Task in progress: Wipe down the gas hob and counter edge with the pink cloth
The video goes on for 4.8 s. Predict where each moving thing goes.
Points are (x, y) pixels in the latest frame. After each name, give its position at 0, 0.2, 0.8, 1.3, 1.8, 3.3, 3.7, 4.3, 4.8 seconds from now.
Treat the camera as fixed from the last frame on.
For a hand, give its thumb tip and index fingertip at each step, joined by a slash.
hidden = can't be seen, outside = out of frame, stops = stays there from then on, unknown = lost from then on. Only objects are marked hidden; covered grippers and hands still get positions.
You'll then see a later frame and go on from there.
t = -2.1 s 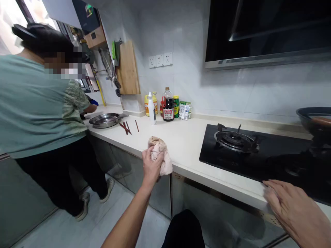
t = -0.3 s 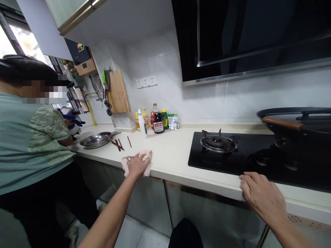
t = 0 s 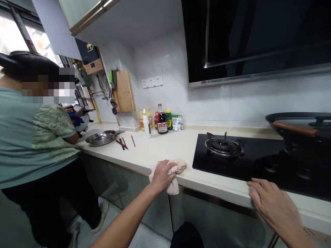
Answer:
pink cloth: (170, 174) (156, 157) (153, 155) (183, 143) (177, 166) (209, 157) (234, 177) (226, 174) (241, 164)
left hand: (171, 172)/(175, 165) (159, 155)/(160, 147) (168, 152)/(162, 147) (197, 141)/(192, 138) (190, 168)/(189, 160) (226, 157)/(222, 153) (258, 189)/(259, 179) (201, 164)/(202, 160) (203, 167)/(202, 164)
right hand: (256, 192)/(249, 185) (254, 192)/(247, 186) (255, 193)/(251, 182) (254, 185)/(252, 179) (254, 185)/(251, 179) (255, 179)/(252, 176) (262, 175)/(265, 184) (219, 171)/(222, 161) (243, 155)/(240, 153)

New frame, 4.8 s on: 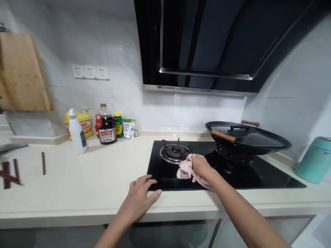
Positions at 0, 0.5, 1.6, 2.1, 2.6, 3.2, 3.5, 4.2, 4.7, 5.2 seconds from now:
pink cloth: (192, 172) (186, 187) (197, 187) (193, 182) (236, 190) (236, 167) (231, 165) (223, 159) (207, 155) (193, 163)
right hand: (194, 163)/(192, 161) (183, 182)/(184, 172) (195, 179)/(191, 170) (194, 175)/(190, 168) (236, 182)/(229, 174) (233, 158)/(237, 158) unknown

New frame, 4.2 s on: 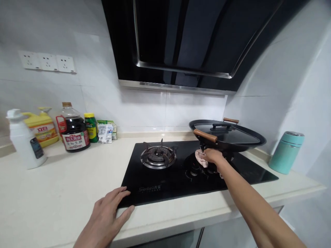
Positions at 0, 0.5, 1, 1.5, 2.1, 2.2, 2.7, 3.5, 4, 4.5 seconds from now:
pink cloth: (206, 160) (190, 157) (176, 167) (175, 175) (210, 181) (210, 177) (212, 180) (208, 200) (162, 205) (228, 196)
right hand: (198, 156)/(204, 156) (184, 158)/(182, 155) (166, 178)/(169, 171) (168, 189)/(171, 180) (209, 183)/(206, 171) (211, 178)/(209, 165) (197, 164)/(195, 162) (197, 197)/(188, 183) (141, 214)/(138, 197) (218, 189)/(210, 182)

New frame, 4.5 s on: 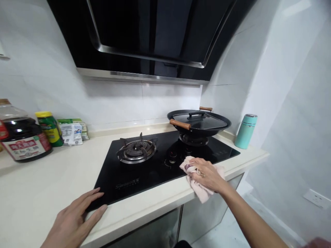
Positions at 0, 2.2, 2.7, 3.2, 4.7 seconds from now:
pink cloth: (201, 177) (168, 191) (175, 191) (180, 189) (121, 196)
left hand: (103, 206)/(102, 196) (100, 206)/(104, 200) (156, 197)/(152, 179) (202, 204)/(191, 179) (134, 191)/(127, 182)
right hand: (192, 173)/(186, 168) (173, 165)/(171, 171) (181, 175)/(183, 177) (207, 159)/(200, 157) (195, 167)/(195, 164)

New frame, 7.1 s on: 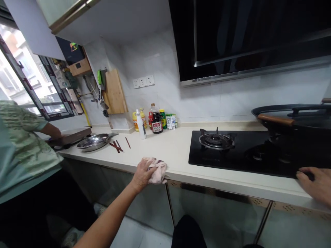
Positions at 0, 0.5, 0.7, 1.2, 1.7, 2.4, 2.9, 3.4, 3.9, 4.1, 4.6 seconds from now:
pink cloth: (155, 170) (136, 168) (156, 167) (230, 180) (249, 176) (242, 178) outside (293, 189) outside outside outside
left hand: (154, 175)/(158, 169) (137, 170)/(141, 160) (156, 172)/(159, 163) (238, 180)/(242, 175) (265, 184)/(270, 176) (216, 161)/(211, 156) (218, 163)/(213, 158) (216, 165)/(211, 157) (215, 166)/(211, 156) (217, 166)/(213, 157) (221, 166)/(215, 158)
right hand: (299, 172)/(302, 171) (296, 167)/(299, 170) (296, 166)/(298, 168) (295, 165)/(295, 167) (289, 179)/(281, 167) (227, 187)/(230, 170) outside (280, 199)/(278, 178) outside outside outside

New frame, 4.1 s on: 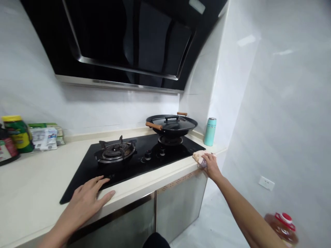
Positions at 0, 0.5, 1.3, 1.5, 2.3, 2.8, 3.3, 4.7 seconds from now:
pink cloth: (202, 160) (203, 155) (184, 166) (179, 169) (146, 176) (125, 184) (119, 183) (113, 188)
left hand: (110, 192)/(108, 182) (113, 191)/(109, 182) (110, 191)/(110, 184) (109, 191)/(110, 184) (81, 191)/(89, 183) (74, 192)/(82, 182) (67, 191)/(76, 185) (87, 186)/(88, 182)
right hand: (204, 168)/(201, 158) (195, 150)/(199, 146) (179, 163)/(176, 159) (169, 164)/(169, 160) (137, 170)/(136, 166) (104, 187)/(102, 184) (113, 173)/(107, 176) (95, 178)/(96, 185)

